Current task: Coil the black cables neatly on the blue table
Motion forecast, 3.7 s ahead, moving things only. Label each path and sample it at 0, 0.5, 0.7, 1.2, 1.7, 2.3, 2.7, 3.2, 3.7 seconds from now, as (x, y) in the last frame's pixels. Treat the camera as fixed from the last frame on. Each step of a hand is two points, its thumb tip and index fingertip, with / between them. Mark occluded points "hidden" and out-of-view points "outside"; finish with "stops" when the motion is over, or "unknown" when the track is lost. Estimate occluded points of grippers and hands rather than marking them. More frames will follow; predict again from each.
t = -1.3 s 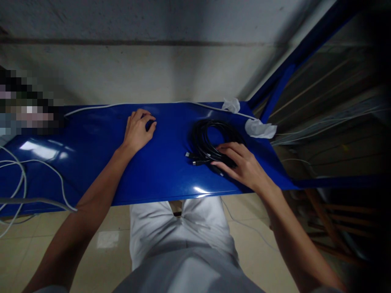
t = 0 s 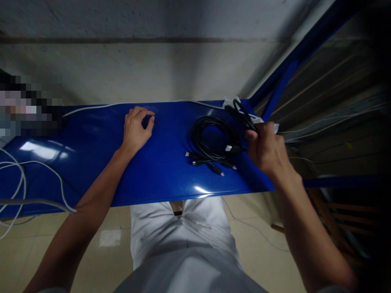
coiled black cable: (246, 126) (209, 89) (157, 125) (157, 142) (159, 146) (158, 152) stops
left hand: (153, 118)/(154, 116) (153, 108)/(156, 110) (135, 96)/(156, 107) (154, 111)/(164, 119) (161, 120)/(161, 123) (160, 121)/(154, 131) (159, 123)/(154, 132) (161, 124)/(155, 132) (162, 121)/(150, 132)
right hand: (244, 134)/(246, 128) (192, 128)/(192, 117) (154, 150)/(160, 143) (154, 168)/(154, 164) (151, 181)/(151, 165) (152, 114)/(143, 112) (148, 128)/(146, 130) (147, 128)/(146, 130) (145, 118)/(153, 126)

